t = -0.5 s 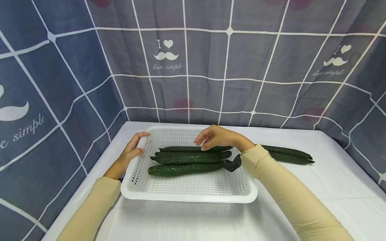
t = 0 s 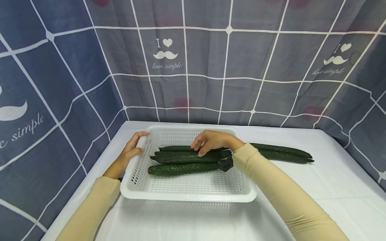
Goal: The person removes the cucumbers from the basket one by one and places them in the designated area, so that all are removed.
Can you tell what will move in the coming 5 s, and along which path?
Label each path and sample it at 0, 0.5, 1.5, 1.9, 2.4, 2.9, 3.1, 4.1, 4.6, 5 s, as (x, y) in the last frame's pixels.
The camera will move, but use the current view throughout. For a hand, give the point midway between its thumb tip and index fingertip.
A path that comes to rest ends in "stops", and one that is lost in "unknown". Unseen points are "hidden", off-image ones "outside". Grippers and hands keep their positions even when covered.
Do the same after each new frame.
dark green cucumber with pointed tip: (186, 159) (186, 159) (187, 157) (188, 154) (188, 149) (190, 145) (194, 143) (216, 140) (231, 144) (240, 149)
right hand: (195, 154) (196, 159) (194, 157) (193, 153) (199, 148) (206, 144) (210, 141) (236, 142) (249, 147) (257, 152)

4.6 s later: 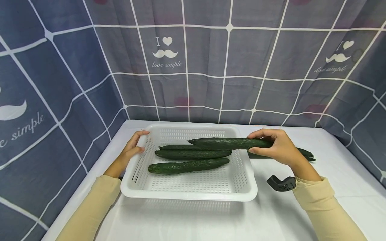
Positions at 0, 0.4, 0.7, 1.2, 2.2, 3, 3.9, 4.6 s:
dark green cucumber with pointed tip: (232, 143) (241, 148) (248, 150) (260, 152) (280, 154) (285, 157) (280, 160) (277, 161)
right hand: (249, 146) (257, 151) (263, 153) (272, 153) (294, 156) (300, 161) (288, 163) (287, 163)

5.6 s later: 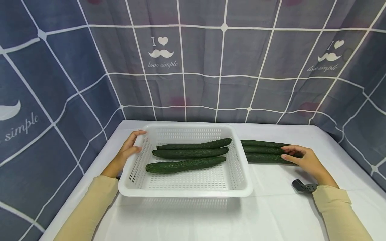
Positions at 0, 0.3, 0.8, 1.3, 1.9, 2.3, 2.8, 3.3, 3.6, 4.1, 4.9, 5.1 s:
dark green cucumber with pointed tip: (273, 158) (261, 158) stops
right hand: (284, 154) (285, 147) (273, 143) (264, 148) (245, 145) (231, 143) (217, 142) (206, 141) (203, 145) (200, 151) (197, 161) (196, 164)

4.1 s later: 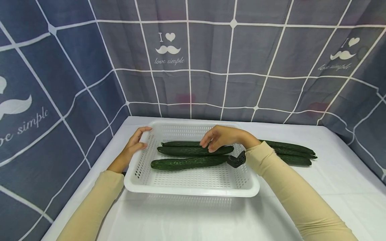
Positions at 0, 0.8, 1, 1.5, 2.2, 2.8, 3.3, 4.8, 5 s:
thick bumpy green cucumber: (191, 163) (191, 163) (191, 163) (191, 165) (191, 164) (190, 157) (191, 153) (219, 146) (226, 146)
right hand: (205, 149) (202, 159) (201, 162) (200, 165) (199, 165) (198, 156) (201, 151) (234, 146) (240, 148)

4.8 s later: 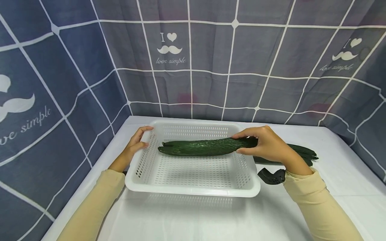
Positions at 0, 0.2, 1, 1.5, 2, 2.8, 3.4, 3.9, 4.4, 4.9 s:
thick bumpy green cucumber: (220, 145) (226, 146) (250, 145) (266, 147) (280, 152) (289, 156) (288, 163) (288, 166) stops
right hand: (235, 146) (241, 148) (267, 150) (282, 152) (295, 154) (303, 158) (298, 167) (293, 168) stops

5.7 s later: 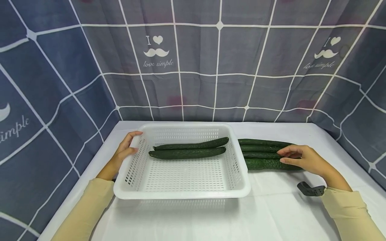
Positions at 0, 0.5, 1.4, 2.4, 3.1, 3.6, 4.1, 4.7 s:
right hand: (281, 159) (272, 155) (250, 143) (225, 129) (207, 129) (199, 134) (196, 140) (196, 152)

